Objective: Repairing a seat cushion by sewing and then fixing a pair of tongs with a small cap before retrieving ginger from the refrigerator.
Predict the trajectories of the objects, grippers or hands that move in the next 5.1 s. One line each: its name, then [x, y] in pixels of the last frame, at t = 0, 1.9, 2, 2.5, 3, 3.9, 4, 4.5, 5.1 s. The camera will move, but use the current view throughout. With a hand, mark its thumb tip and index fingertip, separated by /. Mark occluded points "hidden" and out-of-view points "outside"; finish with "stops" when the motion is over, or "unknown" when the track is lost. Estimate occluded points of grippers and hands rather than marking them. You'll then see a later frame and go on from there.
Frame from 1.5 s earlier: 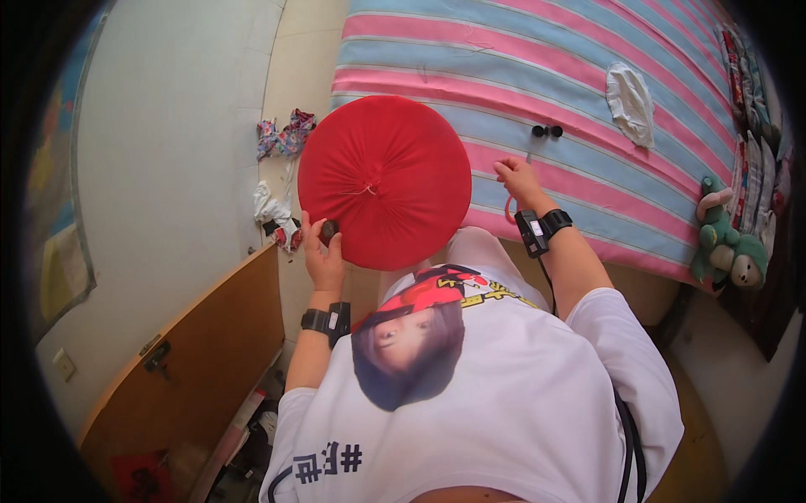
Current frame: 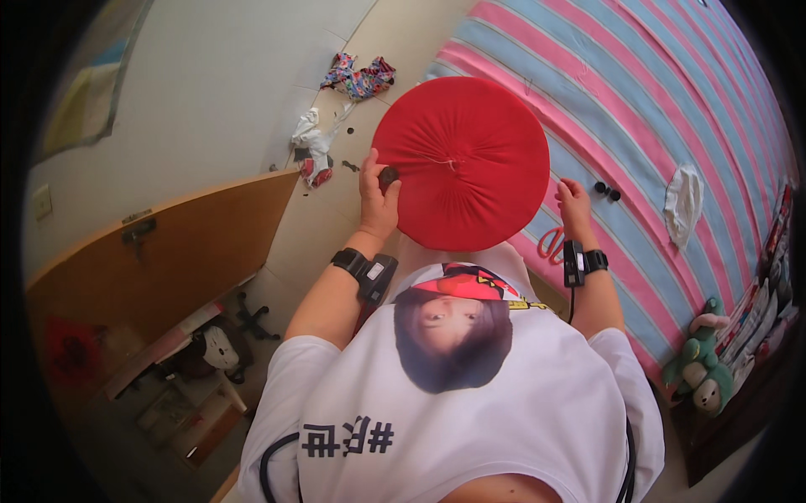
small black cap: [388, 177] [314, 333] [348, 329] [295, 359] [292, 395] [291, 431] [287, 427] [268, 417] [251, 408]
brown swivel office chair: hidden [236, 333] [236, 333] [236, 333] [236, 333] [217, 337] [216, 338] [208, 341] [208, 341]
left hand: [396, 180]/[387, 164] [309, 330]/[311, 334] [344, 326]/[350, 330] [293, 353]/[299, 357] [288, 367]/[294, 368] [290, 427]/[290, 428] [285, 424]/[286, 424] [291, 416]/[294, 416] [248, 401]/[249, 400]
right hand: [562, 183]/[562, 180] [250, 213]/[252, 211] [251, 233]/[253, 230] [240, 276]/[242, 272] [243, 308]/[244, 305] [245, 367]/[245, 365] [244, 367]/[245, 365] [232, 370]/[234, 368] [236, 362]/[238, 361]

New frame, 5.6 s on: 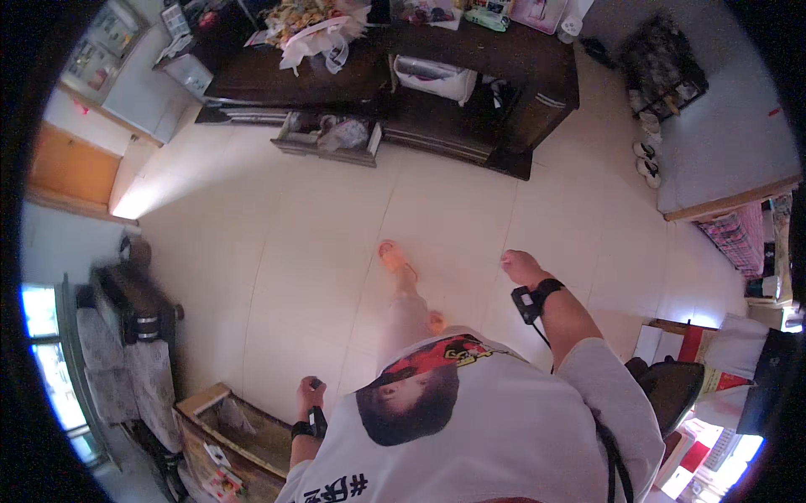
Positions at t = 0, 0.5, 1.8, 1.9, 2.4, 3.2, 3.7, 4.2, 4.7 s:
small black cap: [315, 384] [352, 232] [405, 139] [403, 141] [400, 148] [398, 161] [392, 167] [404, 174] [416, 181]
dark wooden drawer: [436, 143] [436, 143] [439, 151] [436, 154] [435, 156] [435, 167] [431, 170] [431, 168] [430, 176]
left hand: [328, 381]/[320, 375] [358, 231]/[354, 228] [409, 142]/[403, 138] [408, 142]/[403, 139] [405, 149]/[399, 145] [403, 161]/[397, 160] [396, 168]/[392, 166] [415, 171]/[413, 167] [416, 185]/[412, 177]
right hand: [507, 262]/[507, 260] [464, 198]/[465, 198] [505, 180]/[512, 172] [508, 186]/[511, 174] [503, 177]/[510, 171] [502, 189]/[508, 185] [494, 189]/[499, 185] [466, 184]/[465, 174] [465, 189]/[463, 182]

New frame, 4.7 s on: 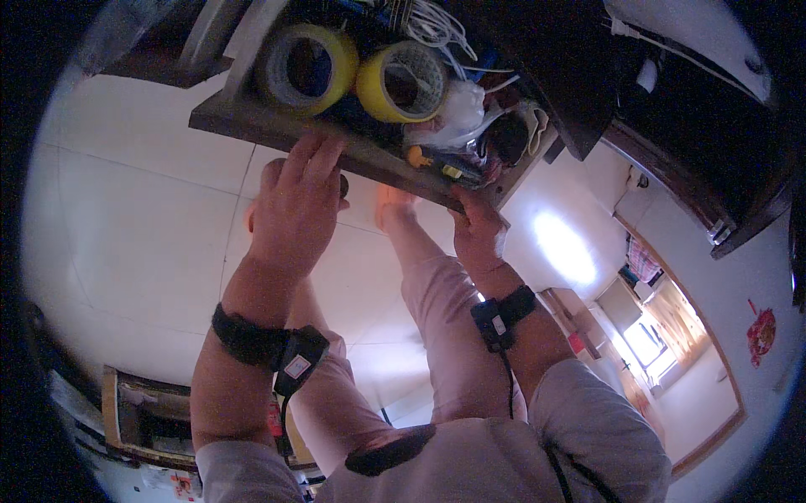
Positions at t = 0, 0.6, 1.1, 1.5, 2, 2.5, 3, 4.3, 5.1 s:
small black cap: [343, 186] [386, 316] [407, 307] [410, 294] [416, 294] [418, 294] [415, 298] [451, 290] [449, 290]
bright yellow tape roll: [403, 82] [403, 82] [403, 82] [394, 82] [407, 79] [419, 77] [433, 80] [349, 25] [349, 25]
clear plastic bag with red contents: [453, 119] [463, 124] [476, 156] hidden hidden hidden hidden [477, 134] [516, 165]
left hand: [341, 198]/[332, 170] [401, 327]/[384, 309] [424, 313]/[408, 297] [423, 302]/[408, 285] [429, 300]/[413, 284] [440, 302]/[427, 286] [435, 307]/[422, 294] [462, 296]/[451, 281] [462, 296]/[450, 285]
right hand: [457, 207]/[460, 187] [502, 126]/[514, 106] [493, 193]/[498, 173] [435, 89]/[472, 47] [430, 67]/[445, 29] [466, 30]/outside [442, 124]/[446, 101] [498, 127]/[501, 112] [568, 160]/[571, 138]

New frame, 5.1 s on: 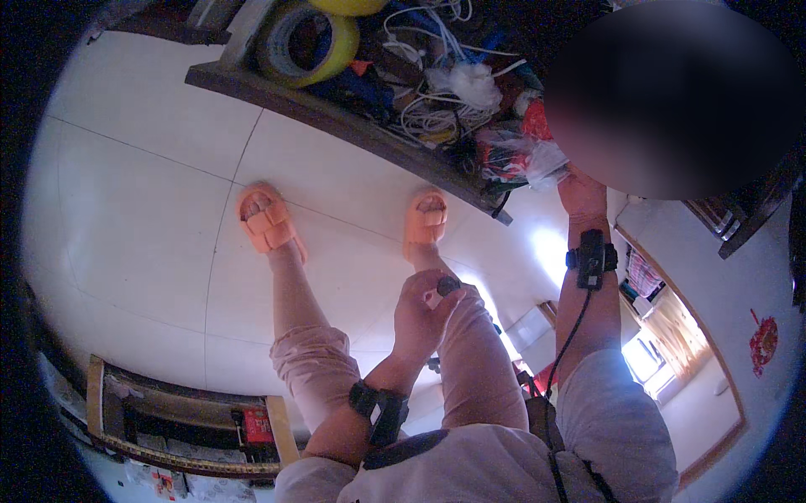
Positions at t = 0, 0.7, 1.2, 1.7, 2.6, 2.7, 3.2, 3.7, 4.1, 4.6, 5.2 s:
clear plastic bag with red contents: [519, 153] [516, 147] [524, 154] [506, 155] [467, 159] stops
small white crumpled wad: [469, 84] [469, 84] [469, 84] [461, 73] [492, 122] [489, 122] hidden hidden hidden [460, 94] [467, 90]
slim red tool: hidden hidden hidden hidden hidden hidden hidden [520, 93] [523, 111] [466, 56] [466, 56]
right hand: [573, 151]/[575, 129] [580, 148]/[582, 135] [584, 166]/[581, 154] [444, 121]/[432, 88] [494, 181]/[497, 156] [489, 175]/[489, 158] [457, 102]/[447, 87] [453, 112]/[448, 99] [466, 148]/[464, 132] [460, 109]/[463, 90] [497, 112]/[508, 85]

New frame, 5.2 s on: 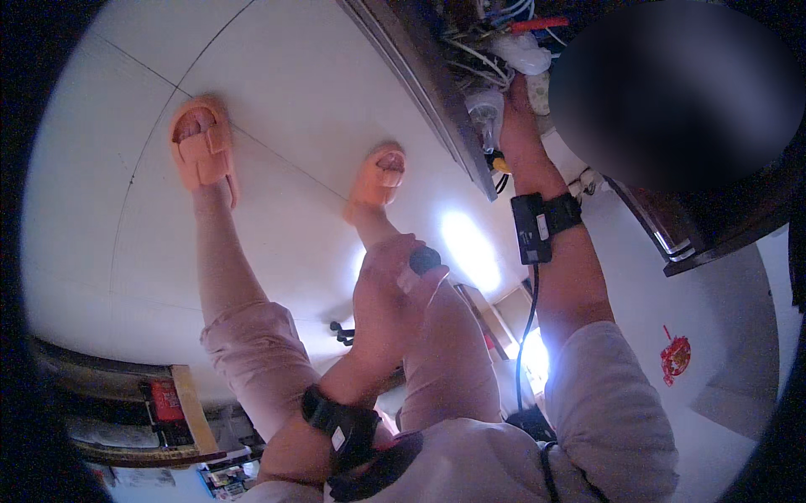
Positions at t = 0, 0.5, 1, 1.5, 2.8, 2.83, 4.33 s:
small black cap: [424, 260] [395, 272] [419, 265] [420, 255] [397, 263] [394, 264] [389, 262]
slim red tool: [539, 24] [539, 24] [539, 24] [539, 24] [524, 18] [520, 11] hidden
left hand: [442, 272]/[418, 246] [406, 284]/[386, 254] [436, 273]/[414, 250] [429, 267]/[418, 245] [408, 274]/[394, 248] [407, 275]/[392, 250] [407, 273]/[384, 245]
right hand: [491, 86]/[510, 64] [500, 92]/[509, 79] [518, 136]/[517, 129] [502, 118]/[511, 103] [483, 12]/[543, 12] [480, 11]/[544, 10] outside

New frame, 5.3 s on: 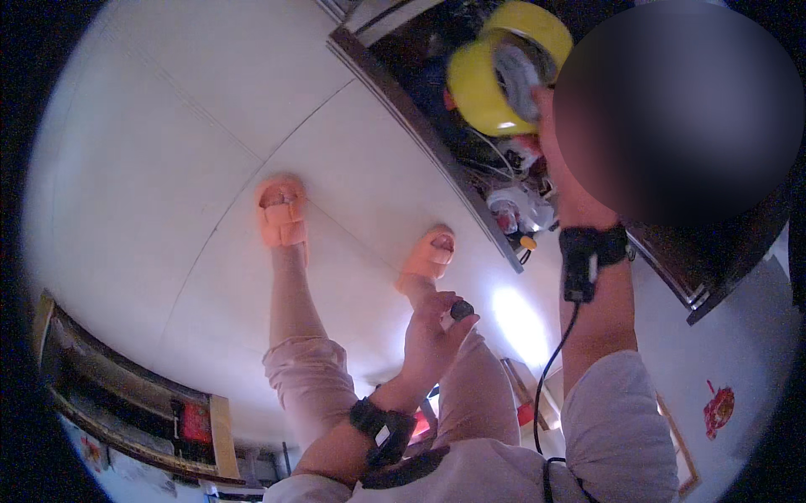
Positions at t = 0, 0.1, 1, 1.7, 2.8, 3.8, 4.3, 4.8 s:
small black cap: [461, 311] [441, 316] [450, 309] [456, 306] [503, 330] [415, 280] [347, 344] outside
darker yellow tape roll: [496, 84] [483, 87] [430, 55] stops
wavy metal tongs: hidden hidden hidden hidden [492, 287] [414, 272] [503, 330] [422, 461]
left hand: [467, 322]/[451, 303] [460, 323]/[442, 304] [465, 319]/[449, 301] [466, 315]/[455, 299] [508, 345]/[509, 321] [425, 291]/[413, 268] [359, 356]/[345, 329] outside
right hand: [522, 97]/[519, 94] [528, 93]/[513, 93] [505, 78]/[484, 83] [531, 163]/[526, 137] [515, 302]/[523, 299] [433, 304]/[431, 272] [496, 374]/[492, 349] [415, 470]/[408, 462]

